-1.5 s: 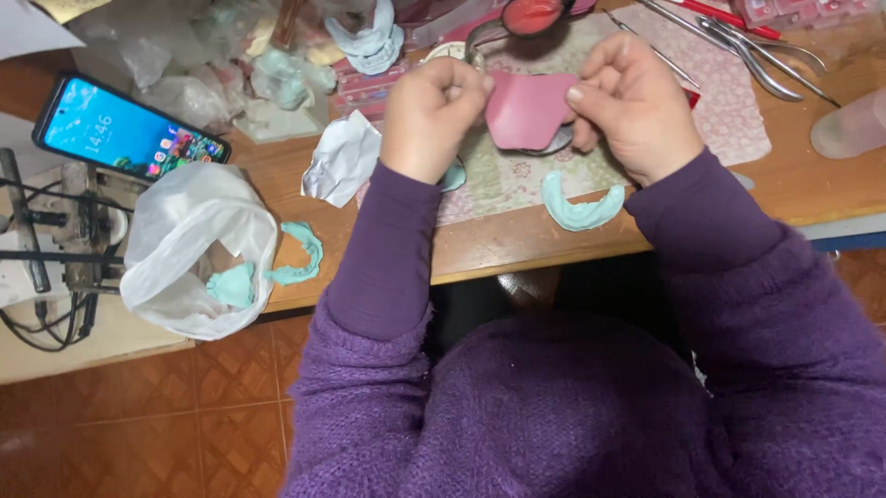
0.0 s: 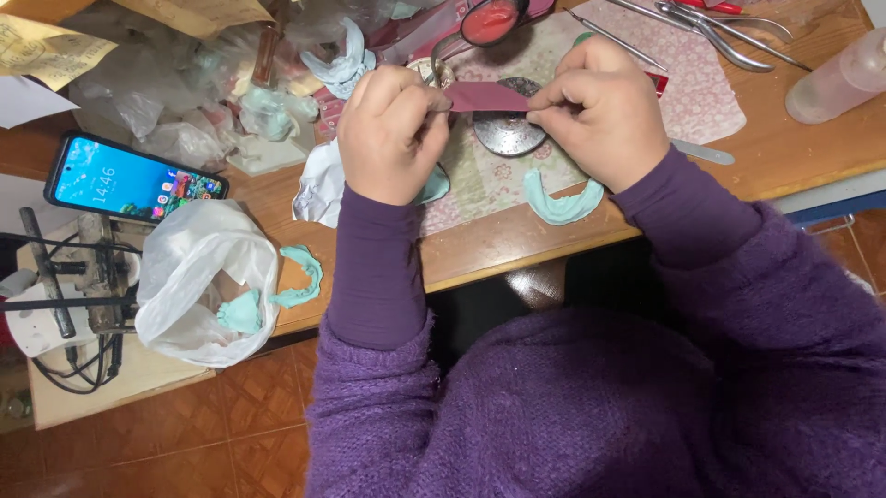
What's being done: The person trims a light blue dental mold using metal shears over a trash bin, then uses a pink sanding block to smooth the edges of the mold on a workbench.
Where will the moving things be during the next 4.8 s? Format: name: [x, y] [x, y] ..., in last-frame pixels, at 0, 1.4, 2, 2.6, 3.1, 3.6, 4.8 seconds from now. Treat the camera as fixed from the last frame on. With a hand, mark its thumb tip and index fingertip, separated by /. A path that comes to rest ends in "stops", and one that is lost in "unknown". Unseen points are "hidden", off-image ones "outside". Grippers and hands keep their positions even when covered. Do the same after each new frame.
pink wax sheet: [486, 97] [513, 108] [508, 106] [541, 95] [544, 93] [514, 98] [512, 113]
left hand: [442, 109]/[440, 106] [463, 106]/[460, 93] [464, 99]/[454, 70] [500, 116]/[500, 105] [499, 113]/[495, 117] [468, 104]/[468, 103] [463, 109]/[457, 94]
right hand: [537, 114]/[540, 111] [564, 101]/[563, 90] [557, 88]/[570, 48] [586, 91]/[590, 81] [595, 93]/[597, 92] [563, 117]/[565, 113] [567, 100]/[566, 87]

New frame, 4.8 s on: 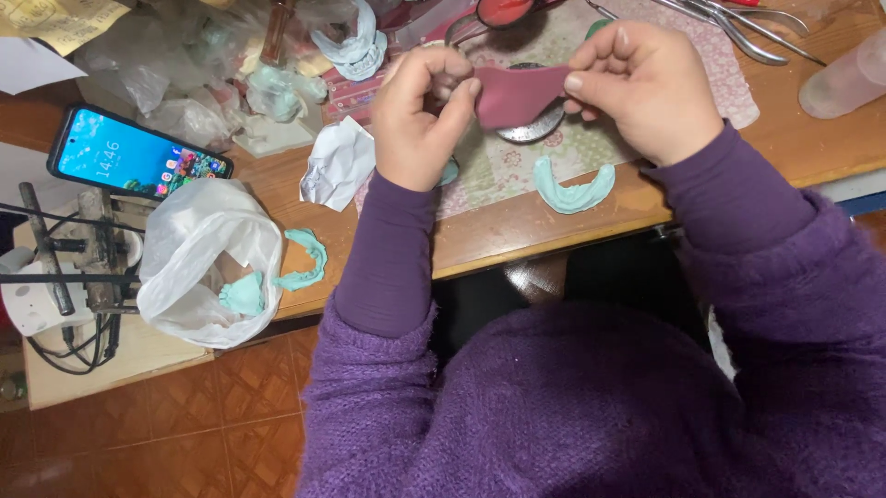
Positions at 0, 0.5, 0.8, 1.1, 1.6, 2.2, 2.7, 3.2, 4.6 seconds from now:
pink wax sheet: [519, 95] [514, 103] [501, 80] [534, 76] [567, 75] [503, 79] [502, 92] [504, 87] [536, 69]
left hand: [470, 90]/[465, 74] [469, 89]/[458, 72] [458, 70]/[447, 25] [496, 85]/[495, 68] [520, 108]/[516, 103] [456, 87]/[457, 86] [453, 100]/[451, 94] [459, 94]/[452, 91] [488, 81]/[491, 62]
right hand: [575, 84]/[574, 71] [562, 76]/[589, 51] [556, 86]/[551, 40] [582, 75]/[581, 63] [620, 66]/[622, 60] [556, 91]/[555, 88] [558, 105]/[558, 95] [559, 94]/[565, 87] [596, 60]/[593, 50]

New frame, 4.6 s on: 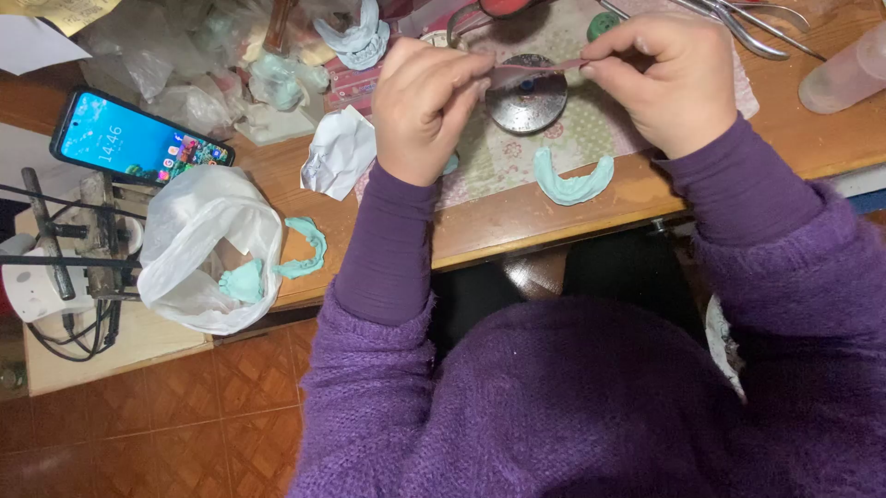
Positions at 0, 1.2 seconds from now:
pink wax sheet: [534, 69] [523, 129]
left hand: [488, 80]/[491, 61] [468, 121]/[463, 111]
right hand: [594, 62]/[591, 53] [585, 115]/[584, 95]

